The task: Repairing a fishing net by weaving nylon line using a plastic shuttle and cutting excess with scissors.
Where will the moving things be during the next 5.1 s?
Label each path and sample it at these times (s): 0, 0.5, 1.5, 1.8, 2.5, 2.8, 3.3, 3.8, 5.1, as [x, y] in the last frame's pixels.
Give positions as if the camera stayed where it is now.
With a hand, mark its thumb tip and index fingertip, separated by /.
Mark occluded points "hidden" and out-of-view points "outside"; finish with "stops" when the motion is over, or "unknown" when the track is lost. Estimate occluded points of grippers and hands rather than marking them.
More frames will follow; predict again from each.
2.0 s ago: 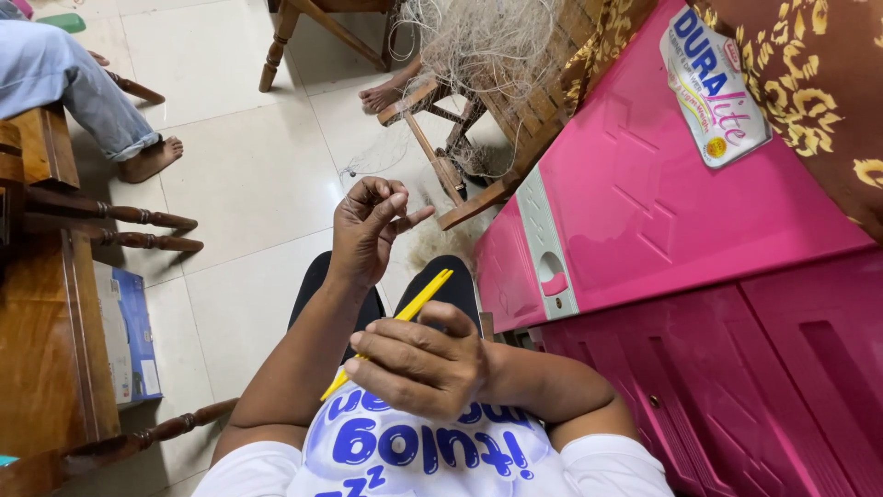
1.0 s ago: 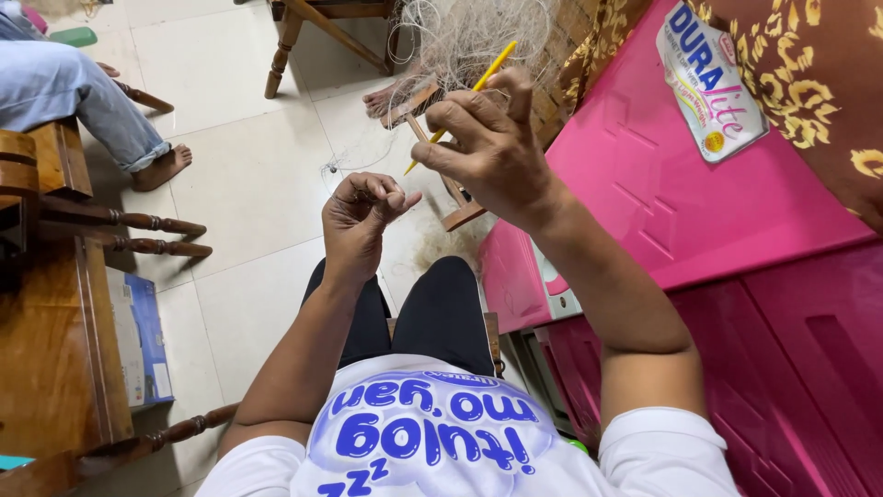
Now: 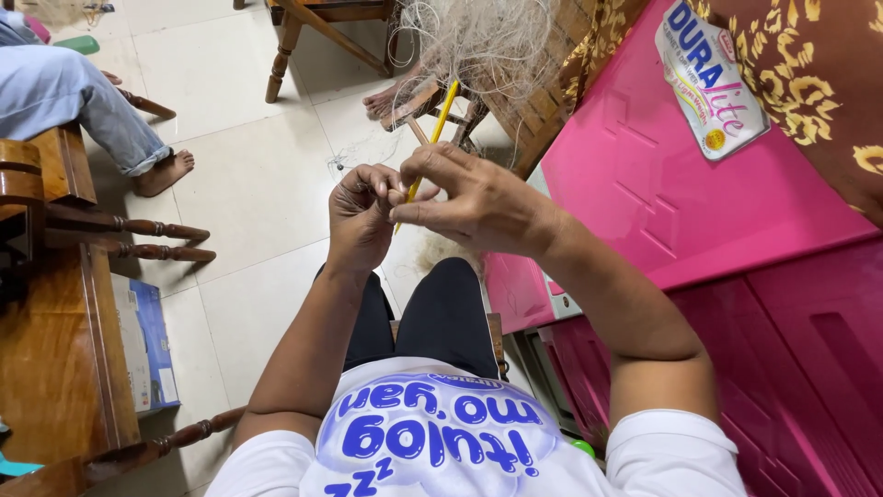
yellow plastic netting shuttle: [429, 149] [413, 313] [459, 282] [467, 282] [453, 280] [447, 294] [454, 283] [453, 197] [491, 179]
left hand: [401, 187]/[385, 194] [389, 183]/[372, 187] [413, 201]/[395, 205] [396, 199]/[395, 200] [384, 202]/[386, 193] [393, 207]/[387, 192] [405, 207]/[387, 194] [400, 205]/[390, 189] [399, 205]/[387, 199]
right hand: [414, 200]/[390, 214] [407, 378]/[393, 378] [424, 273]/[412, 263] [435, 270]/[421, 263] [432, 267]/[416, 251] [416, 276]/[404, 243] [438, 290]/[412, 251] [443, 192]/[431, 187] [490, 179]/[495, 174]

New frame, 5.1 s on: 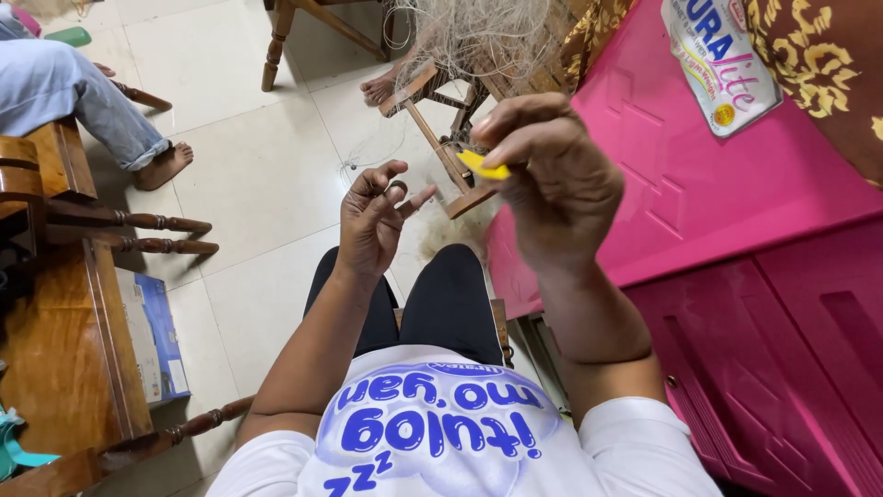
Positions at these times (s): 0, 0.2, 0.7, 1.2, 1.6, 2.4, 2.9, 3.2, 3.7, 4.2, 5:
yellow plastic netting shuttle: [490, 166] [519, 162] [477, 172] [472, 141] [455, 157] [447, 308] [461, 256] [456, 254] [480, 239] [444, 254] [431, 206]
left hand: [397, 194]/[385, 188] [395, 191]/[385, 183] [399, 173]/[400, 174] [400, 174]/[403, 178] [400, 175]/[405, 180] [398, 175]/[402, 181] [410, 174]/[415, 170] [440, 176]/[438, 173] [398, 165]/[404, 176] [427, 198]/[401, 190] [405, 183]/[405, 194]
right hand: [489, 166]/[494, 160] [537, 166]/[549, 150] [464, 204]/[446, 200] [432, 151]/[430, 160] [426, 171]/[424, 173] [437, 336]/[426, 332] [433, 245]/[424, 235] [433, 242]/[425, 238] [455, 229]/[443, 226] [443, 252]/[410, 228] [428, 205]/[431, 199]

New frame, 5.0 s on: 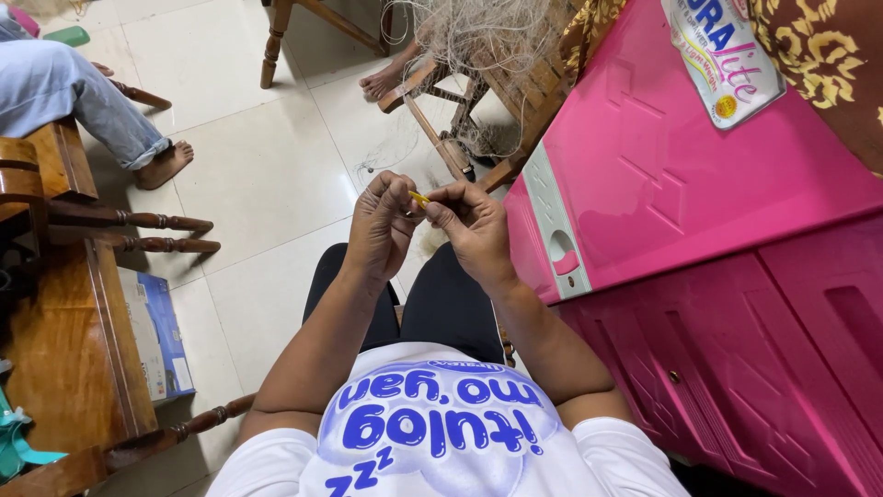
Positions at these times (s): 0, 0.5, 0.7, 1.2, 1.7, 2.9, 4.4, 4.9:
yellow plastic netting shuttle: [428, 203] [437, 204] [435, 200] [499, 173] [600, 179] [369, 249] [167, 244] [177, 242]
left hand: [402, 180]/[402, 191] [411, 183]/[418, 193] [414, 183]/[420, 188] [420, 191]/[418, 186] [400, 174]/[402, 178] [384, 295]/[379, 200] [173, 222]/[204, 213] [181, 223]/[204, 190]
right hand: [425, 202]/[428, 197] [420, 201]/[426, 183] [414, 190]/[414, 180] [531, 183]/[535, 171] [658, 175]/[669, 169] [362, 229]/[363, 227] [507, 358]/[509, 348] [545, 390]/[548, 396]

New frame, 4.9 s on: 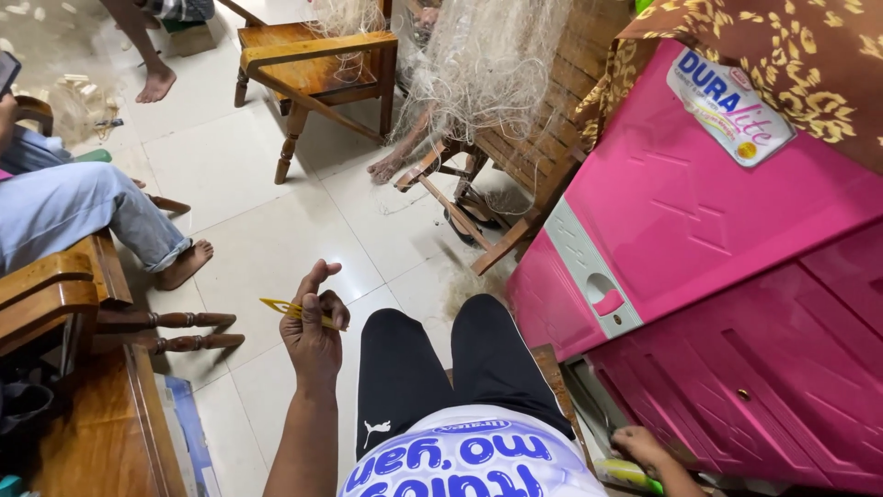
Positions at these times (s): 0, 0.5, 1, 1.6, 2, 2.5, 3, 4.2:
yellow plastic netting shuttle: [304, 313] [327, 306] [359, 292] [342, 294] [348, 297] [349, 297] [350, 297] [352, 283]
black-handled metal scissors: hidden [523, 272] [431, 246] [427, 289] [425, 276] [418, 261] [419, 261] [546, 230]
left hand: [309, 295]/[322, 264] [328, 284]/[349, 276] [352, 273]/[359, 278] [332, 278]/[338, 288] [340, 281]/[346, 293] [342, 282]/[349, 294] [343, 284]/[349, 294] [344, 262]/[352, 246]
right hand: [608, 436]/[615, 442] [508, 305]/[502, 290] [418, 281]/[392, 257] [438, 327]/[437, 326] [433, 306]/[440, 314] [425, 292]/[437, 300] [424, 290]/[439, 299] [547, 246]/[520, 251]

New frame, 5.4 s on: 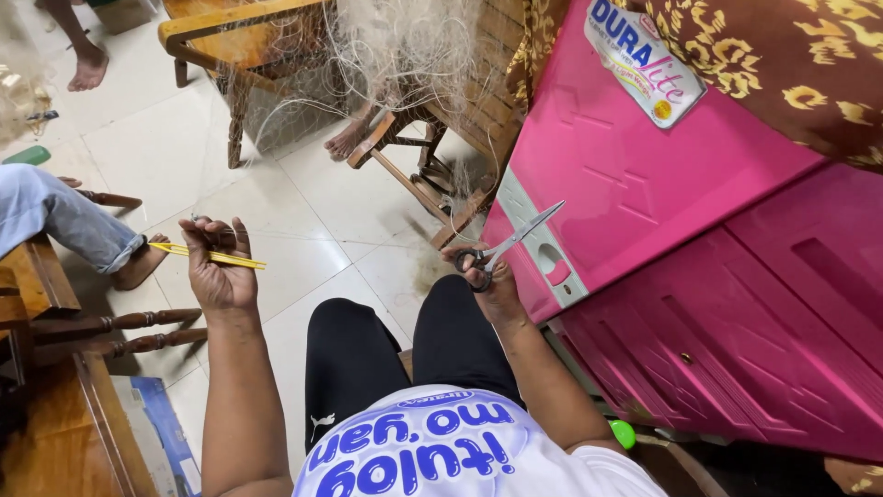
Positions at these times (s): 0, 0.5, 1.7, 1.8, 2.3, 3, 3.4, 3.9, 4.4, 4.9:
yellow plastic netting shuttle: [207, 255] [223, 256] [274, 274] [279, 274] [268, 253] [228, 244] [223, 248] [225, 253] [233, 265] [234, 266]
black-handled metal scissors: [506, 244] [495, 206] [379, 212] [380, 197] [431, 207] [440, 210] [448, 206] [455, 197] [444, 190] [455, 198]
nylon fishing net: [407, 55] [374, 39] [354, 0] [361, 2] outside outside outside outside outside outside
left hand: [184, 234]/[182, 218] [200, 236]/[198, 221] [261, 252]/[269, 245] [268, 252]/[275, 245] [258, 234]/[266, 211] [221, 224]/[227, 202] [205, 231]/[204, 207] [207, 238]/[202, 214] [211, 251]/[206, 228] [212, 248]/[204, 234]
right hand: [460, 266]/[466, 270] [460, 223]/[459, 228] [372, 238]/[358, 243] [372, 223]/[354, 228] [426, 218]/[412, 228] [424, 229]/[415, 234] [431, 222]/[431, 229] [439, 211]/[433, 219] [433, 198]/[423, 205] [438, 212]/[436, 218]

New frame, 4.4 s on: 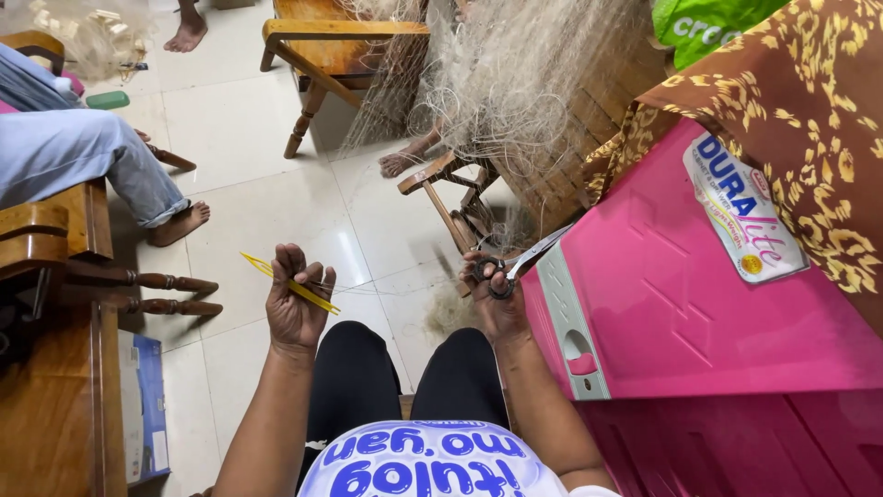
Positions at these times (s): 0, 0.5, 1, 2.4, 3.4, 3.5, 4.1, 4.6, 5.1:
yellow plastic netting shuttle: [291, 283] [295, 288] [291, 284] [292, 295] [298, 304] [298, 306] [305, 307] stops
black-handled metal scissors: [513, 268] [518, 275] [532, 292] [517, 276] [458, 230] [456, 230] [445, 229] stops
nylon fishing net: [504, 83] [506, 79] [504, 90] [506, 65] [513, 80] stops
left hand: [275, 264]/[279, 243] [279, 264]/[279, 252] [277, 261]/[277, 247] [279, 274]/[280, 263] [286, 282]/[287, 274] [286, 283]/[289, 275] [295, 285]/[298, 277] stops
right hand: [500, 273]/[488, 275] [498, 283]/[494, 288] [508, 306]/[507, 310] [499, 285]/[493, 292] [477, 257]/[497, 252] [473, 253]/[493, 249] [466, 246]/[484, 249] [463, 242]/[481, 246] [464, 242]/[478, 245]

